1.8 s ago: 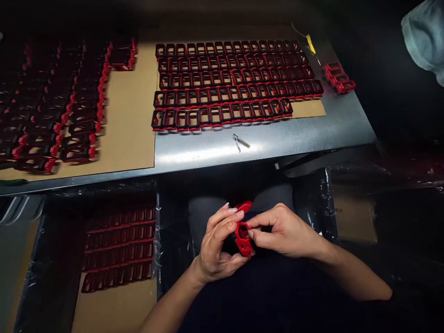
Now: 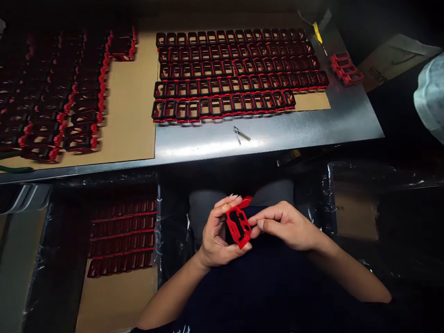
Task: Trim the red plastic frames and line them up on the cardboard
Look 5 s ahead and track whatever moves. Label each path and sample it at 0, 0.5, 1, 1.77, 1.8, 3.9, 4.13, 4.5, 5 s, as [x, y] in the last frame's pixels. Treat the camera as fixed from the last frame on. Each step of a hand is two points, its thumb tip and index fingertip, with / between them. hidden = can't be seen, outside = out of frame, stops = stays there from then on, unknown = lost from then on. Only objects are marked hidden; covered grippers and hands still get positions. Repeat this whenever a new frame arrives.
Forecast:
red and black plastic frame: [238, 227] [238, 223] [241, 218] [142, 240] [117, 254] hidden hidden hidden hidden
red and black plastic frame: hidden hidden hidden hidden hidden [249, 188] [249, 201] [282, 180] [261, 206]
red and black plastic frame: hidden hidden hidden hidden hidden hidden hidden [244, 209] [241, 226]
left hand: [252, 252]/[233, 207] [250, 250]/[235, 203] [254, 242]/[240, 202] [138, 248]/[133, 243] [120, 254]/[117, 252] unknown
right hand: [256, 224]/[249, 235] [250, 228]/[244, 231] [248, 237]/[240, 223] [218, 236]/[203, 225] [217, 235]/[204, 225] [243, 213]/[246, 176] [241, 221]/[240, 182] [273, 199]/[277, 163] [250, 228]/[252, 184]

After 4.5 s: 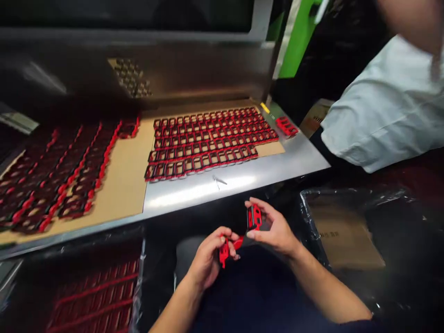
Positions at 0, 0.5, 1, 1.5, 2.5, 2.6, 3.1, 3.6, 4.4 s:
red and black plastic frame: [254, 217] [238, 247] [237, 253] [239, 255] [230, 253] [230, 254] [230, 258] [230, 266] [234, 263]
red and black plastic frame: [224, 253] [222, 272] [225, 260] [224, 267] [218, 266] [216, 266] [215, 267] [215, 272] [219, 269]
left hand: [232, 239]/[232, 237] [233, 251]/[238, 249] [238, 263]/[243, 247] [239, 270]/[239, 247] [239, 270]/[224, 235] [237, 269]/[223, 236] [232, 271]/[205, 240] [239, 281]/[204, 249] [245, 278]/[211, 239]
right hand: [248, 238]/[249, 203] [230, 272]/[227, 226] [232, 279]/[228, 232] [240, 240]/[242, 263] [235, 270]/[231, 273] [237, 271]/[232, 272] [226, 273]/[226, 254] [236, 264]/[229, 260] [238, 263]/[228, 264]

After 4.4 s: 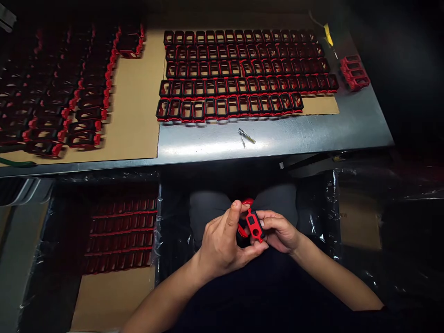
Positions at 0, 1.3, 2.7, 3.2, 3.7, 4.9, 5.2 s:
red and black plastic frame: [253, 226] [240, 233] hidden [133, 61] stops
red and black plastic frame: [241, 230] [227, 235] hidden [242, 196] [252, 218] [249, 220] [249, 222]
left hand: [264, 241]/[238, 200] [255, 248]/[238, 208] [137, 51]/[113, 45] [236, 172]/[242, 186] [245, 208]/[253, 196] [255, 241]/[243, 199] [251, 238]/[245, 201]
right hand: [257, 226]/[245, 224] [249, 230]/[242, 232] unknown

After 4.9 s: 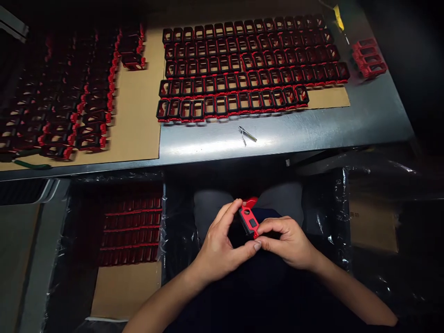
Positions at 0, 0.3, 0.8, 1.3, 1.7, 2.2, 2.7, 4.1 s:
red and black plastic frame: [250, 221] [249, 223] [251, 227] [253, 228] [252, 226] [245, 216] [227, 234] [244, 244]
metal nail clipper: [247, 134] [247, 134] [247, 134] [247, 134] [247, 134] [247, 134] [247, 134] [265, 246]
left hand: [255, 242]/[243, 199] [252, 240]/[244, 202] [249, 238]/[228, 207] [250, 238]/[225, 235] [260, 241]/[224, 200] [244, 232]/[247, 202] [244, 259]/[216, 213] [252, 260]/[237, 219]
right hand: [253, 241]/[253, 242] [253, 241]/[249, 242] [249, 240]/[248, 222] [255, 237]/[247, 224] [258, 220]/[249, 228] [245, 227]/[242, 223] [250, 151]/[259, 133] [271, 240]/[262, 234]

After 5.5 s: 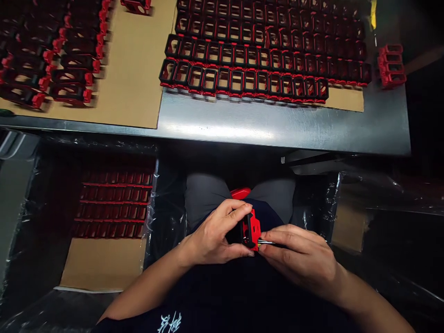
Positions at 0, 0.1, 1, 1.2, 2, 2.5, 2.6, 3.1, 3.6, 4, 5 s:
red and black plastic frame: [251, 229] [250, 229] [230, 229] [236, 233] [240, 239] [235, 219] [234, 217] [236, 214] [240, 213] [242, 209] [137, 256]
metal nail clipper: [267, 242] [264, 242] [260, 127] stops
left hand: [256, 258]/[256, 205] [255, 255]/[254, 204] [241, 247]/[220, 218] [244, 243]/[232, 226] [243, 243]/[240, 232] [240, 249]/[227, 196] [242, 245]/[228, 195] [245, 240]/[230, 194] [250, 234]/[234, 196] [246, 238]/[234, 194] [143, 251]/[142, 250]
right hand: [265, 250]/[260, 250] [265, 250]/[258, 250] [244, 229]/[232, 222] [241, 228]/[233, 227] [242, 231]/[239, 240] [245, 241]/[229, 227] [242, 242]/[228, 227] [243, 237]/[234, 218] [244, 232]/[240, 216] [250, 225]/[244, 209] [234, 201]/[236, 194]

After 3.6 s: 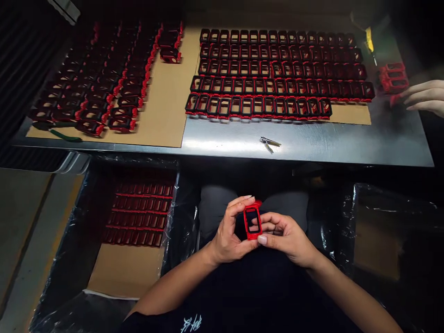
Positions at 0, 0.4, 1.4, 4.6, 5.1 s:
red and black plastic frame: [253, 222] [255, 218] [155, 264] hidden hidden
red and black plastic frame: [325, 109] [325, 109] hidden [306, 156] [281, 218]
red and black plastic frame: [314, 109] [314, 109] hidden [316, 157] [266, 206]
left hand: [263, 243]/[247, 205] [259, 247]/[246, 203] [161, 259]/[159, 258] unknown
right hand: [257, 240]/[252, 226] [262, 233]/[256, 218] [247, 211]/[248, 204] [295, 169]/[296, 167] [266, 233]/[270, 190]

